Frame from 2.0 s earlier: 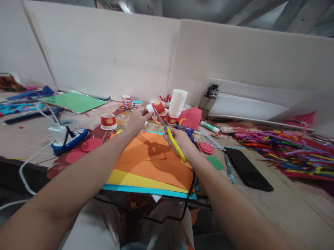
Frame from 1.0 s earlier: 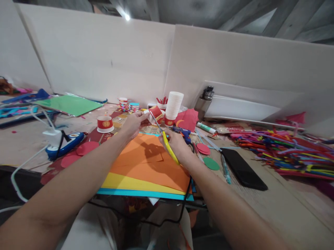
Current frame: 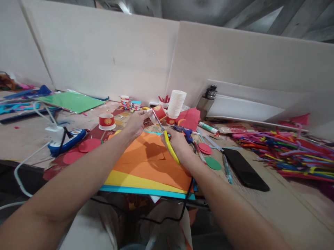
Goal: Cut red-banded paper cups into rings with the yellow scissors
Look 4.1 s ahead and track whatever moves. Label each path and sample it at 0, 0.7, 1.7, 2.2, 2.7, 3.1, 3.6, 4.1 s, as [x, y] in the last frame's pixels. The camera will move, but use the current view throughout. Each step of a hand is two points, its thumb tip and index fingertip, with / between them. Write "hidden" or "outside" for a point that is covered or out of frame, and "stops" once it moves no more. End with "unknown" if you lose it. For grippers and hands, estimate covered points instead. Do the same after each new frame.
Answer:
yellow-handled scissors: [167, 138] [167, 139] [167, 140] [167, 140] [170, 138] [173, 137] [177, 127] [180, 124]
red-banded paper cup: [158, 113] [159, 115] [157, 115] [158, 114] [161, 114] [162, 115] [154, 122] [164, 126]
left hand: [155, 110]/[151, 115] [154, 110]/[152, 113] [150, 108]/[150, 111] [152, 104]/[150, 109] [153, 106]/[155, 112] [159, 117]/[159, 119] [154, 117]/[154, 116] [163, 118]/[167, 120]

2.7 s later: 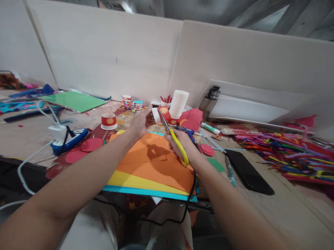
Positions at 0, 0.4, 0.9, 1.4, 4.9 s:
yellow-handled scissors: [172, 139] [175, 138] [179, 128] [182, 125] [173, 141]
red-banded paper cup: [163, 115] [164, 115] [156, 122] [166, 126] [159, 118]
left hand: [155, 106]/[157, 112] [161, 117]/[161, 119] [156, 117]/[156, 116] [165, 118]/[169, 121] [157, 112]/[155, 114]

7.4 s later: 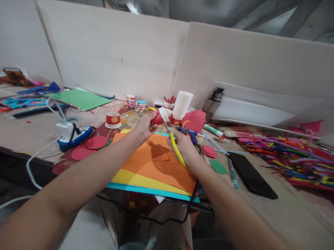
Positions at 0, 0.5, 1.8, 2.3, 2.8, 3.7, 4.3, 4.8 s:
yellow-handled scissors: [174, 141] [175, 141] [176, 141] [175, 141] [176, 140] [180, 144] [183, 146] [185, 145]
red-banded paper cup: [159, 117] [160, 117] [162, 118] [161, 118] [160, 121] [159, 132] [158, 135] [156, 137]
left hand: [158, 111]/[156, 114] [158, 109]/[157, 113] [161, 110]/[158, 114] [161, 111]/[158, 113] [162, 114]/[158, 116] [166, 134]/[159, 138] [168, 136]/[157, 140] [161, 122]/[165, 122]
right hand: [169, 139]/[168, 142] [169, 139]/[169, 141] [170, 138]/[169, 139] [169, 139]/[168, 141] [170, 140]/[170, 143] [175, 142]/[175, 145] [173, 147]/[178, 152] [177, 147]/[181, 152]

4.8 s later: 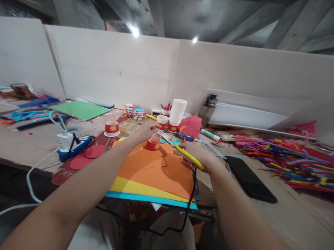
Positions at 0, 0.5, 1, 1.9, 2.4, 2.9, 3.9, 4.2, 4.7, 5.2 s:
yellow-handled scissors: [182, 151] [180, 156] [176, 155] stops
red-banded paper cup: [153, 144] [154, 144] [154, 125] [145, 115] [151, 119] [154, 143] stops
left hand: [158, 129]/[161, 129] [156, 150]/[162, 137] [155, 118]/[159, 122] [142, 108]/[147, 111] [152, 117]/[152, 115] [154, 149]/[159, 140] stops

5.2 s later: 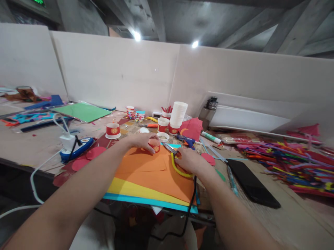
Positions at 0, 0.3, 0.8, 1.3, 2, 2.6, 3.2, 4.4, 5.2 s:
red-banded paper cup: [154, 146] [155, 145] [153, 144] [154, 137] [152, 133] [153, 142] stops
white paper cup rim ring: [163, 138] [163, 138] [163, 138] [163, 138] [163, 138] [163, 138] [161, 135] [163, 126] [171, 136]
left hand: [154, 153]/[158, 143] [155, 151]/[158, 141] [154, 152]/[157, 140] [157, 142]/[158, 133] [158, 134]/[157, 130] [155, 150]/[159, 140] [157, 148]/[159, 140] [158, 122]/[157, 128] [151, 150]/[154, 140]
right hand: [178, 158]/[178, 156] [177, 157]/[177, 155] [177, 157]/[176, 154] [177, 157]/[176, 153] [176, 158]/[176, 153] [169, 144]/[171, 143] [164, 139]/[163, 140] [170, 126]/[169, 131] [170, 142]/[170, 141]

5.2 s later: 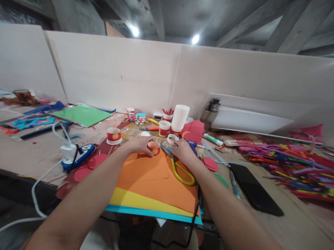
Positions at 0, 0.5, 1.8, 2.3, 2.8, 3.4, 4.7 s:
red-banded paper cup: [153, 148] [157, 139] [162, 136] [164, 135] [162, 137] [162, 136] [165, 138]
left hand: [152, 156]/[156, 145] [158, 146]/[159, 134] [162, 133]/[161, 131] [161, 136]/[160, 134] [159, 132]/[156, 136] [159, 135]/[155, 139] [163, 136]/[158, 139]
right hand: [172, 146]/[172, 145] [172, 148]/[171, 144] [165, 140]/[168, 138] [166, 137]/[169, 140] [168, 135]/[168, 137] [166, 137]/[167, 140] [163, 142]/[167, 133]

